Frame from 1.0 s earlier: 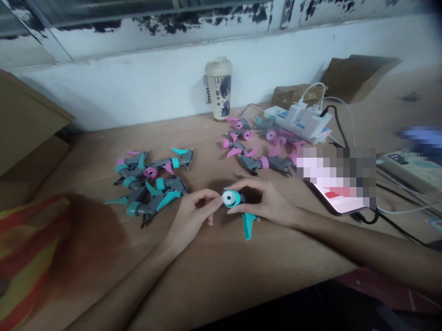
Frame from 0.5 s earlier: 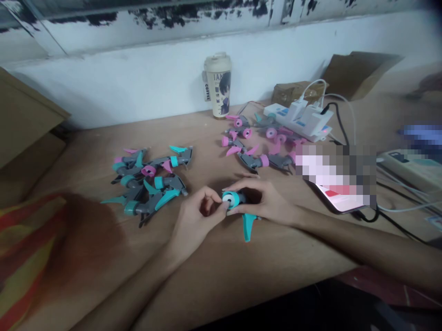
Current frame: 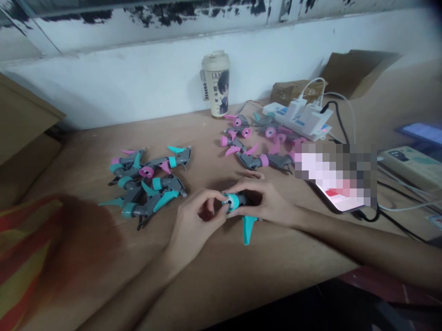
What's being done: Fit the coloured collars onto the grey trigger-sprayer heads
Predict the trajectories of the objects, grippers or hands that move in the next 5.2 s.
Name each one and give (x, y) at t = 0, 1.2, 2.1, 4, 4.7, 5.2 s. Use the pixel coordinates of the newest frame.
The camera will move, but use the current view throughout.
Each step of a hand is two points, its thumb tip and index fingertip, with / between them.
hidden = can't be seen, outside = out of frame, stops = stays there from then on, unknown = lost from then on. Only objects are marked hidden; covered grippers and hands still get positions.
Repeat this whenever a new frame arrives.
grey sprayer head with teal collar: (242, 208) (243, 200) (234, 186) (192, 156) stops
grey sprayer head with teal collar: (263, 120) (263, 120) (263, 120) hidden (232, 208) (235, 216)
small white washer: (229, 202) (231, 194) (223, 180) hidden hidden hidden
left hand: (224, 207)/(223, 204) (227, 205)/(231, 210) (216, 206)/(218, 197) (210, 199)/(211, 194) (220, 200)/(222, 192) (228, 212)/(227, 201)
right hand: (231, 218)/(227, 197) (232, 209)/(227, 189) (221, 192)/(218, 176) unknown

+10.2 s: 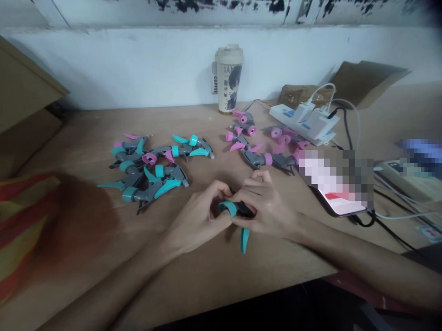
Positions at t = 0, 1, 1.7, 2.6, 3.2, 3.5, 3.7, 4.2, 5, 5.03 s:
grey sprayer head with teal collar: (237, 214) (237, 209) (236, 198) (240, 197) (241, 199) (242, 198) (243, 197) (242, 199) (243, 193) (243, 192)
left hand: (229, 212)/(232, 202) (227, 207)/(229, 194) (221, 198)/(222, 202) (225, 190)/(222, 197) (227, 199)/(228, 197) (224, 198)/(225, 198) (226, 196)/(226, 196) (224, 199)/(226, 199) (215, 193)/(219, 192) (215, 193)/(219, 191)
right hand: (230, 215)/(233, 209) (231, 204)/(236, 201) (233, 197)/(228, 190) (227, 206)/(227, 186) (229, 207)/(228, 188) (233, 200)/(231, 190) (235, 197)/(234, 189) (237, 198)/(233, 192) (230, 201)/(236, 179) (230, 200)/(236, 179)

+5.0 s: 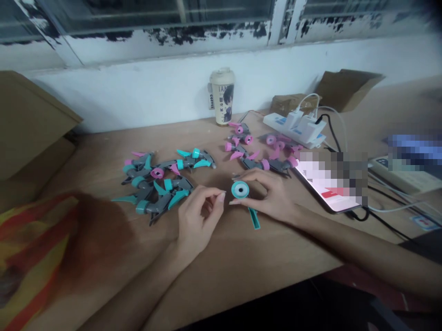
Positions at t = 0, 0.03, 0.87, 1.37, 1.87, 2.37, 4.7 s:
grey sprayer head with teal collar: (247, 197) (247, 196) (219, 176) (168, 169) stops
small white washer: (240, 189) (240, 190) (210, 172) hidden hidden hidden hidden
left hand: (222, 199)/(225, 198) (222, 199)/(225, 197) (217, 202)/(209, 208) (235, 217)/(228, 225) (231, 203)/(230, 208) (238, 186)/(234, 173) (249, 194)/(251, 171)
right hand: (235, 205)/(239, 185) (235, 204)/(239, 185) (206, 183)/(214, 174) (159, 177)/(159, 151) (236, 126)/(239, 121) (258, 146)/(260, 130) unknown

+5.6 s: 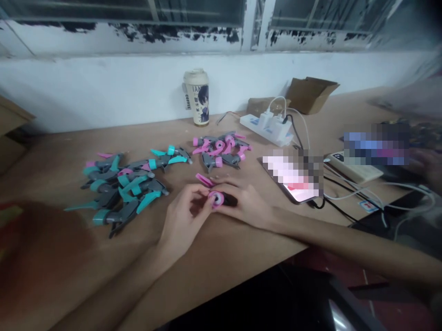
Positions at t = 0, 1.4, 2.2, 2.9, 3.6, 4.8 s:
grey sprayer head with pink collar: (220, 196) (218, 199) (217, 203) (223, 199) (228, 190) (222, 195)
small white washer: (217, 199) hidden hidden hidden (198, 185) (220, 199)
left hand: (212, 201)/(209, 195) (219, 204)/(209, 205) (217, 210)/(210, 202) (211, 206)/(211, 206) (198, 189)/(200, 192) (213, 203)/(216, 202)
right hand: (214, 209)/(209, 194) (214, 210)/(213, 200) (214, 212)/(212, 203) (217, 207)/(214, 197) (217, 203)/(222, 190) (217, 207)/(216, 196)

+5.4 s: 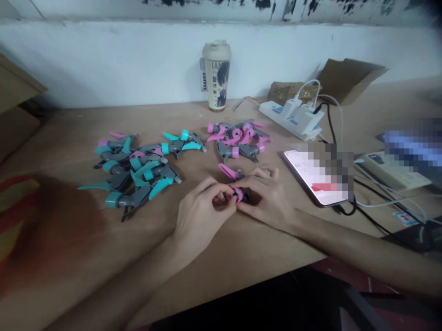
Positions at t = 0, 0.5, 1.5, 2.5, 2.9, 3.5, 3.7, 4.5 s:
grey sprayer head with pink collar: (240, 189) (239, 186) (140, 155) stops
grey sprayer head with pink collar: (227, 150) (227, 150) (227, 150) (241, 150) (226, 170) (214, 164) (219, 174) (221, 184)
left hand: (231, 199)/(231, 198) (230, 189)/(231, 196) (224, 201)/(223, 199) (228, 195)/(225, 204) (212, 179)/(215, 177) (208, 175)/(212, 175) (212, 177)/(215, 179) (214, 192)/(211, 193)
right hand: (235, 197)/(233, 191) (231, 194)/(235, 185) (129, 165)/(131, 148) (238, 155)/(239, 142) (225, 176)/(219, 170) (218, 181)/(194, 169) (215, 183)/(209, 160) (212, 198)/(204, 185)

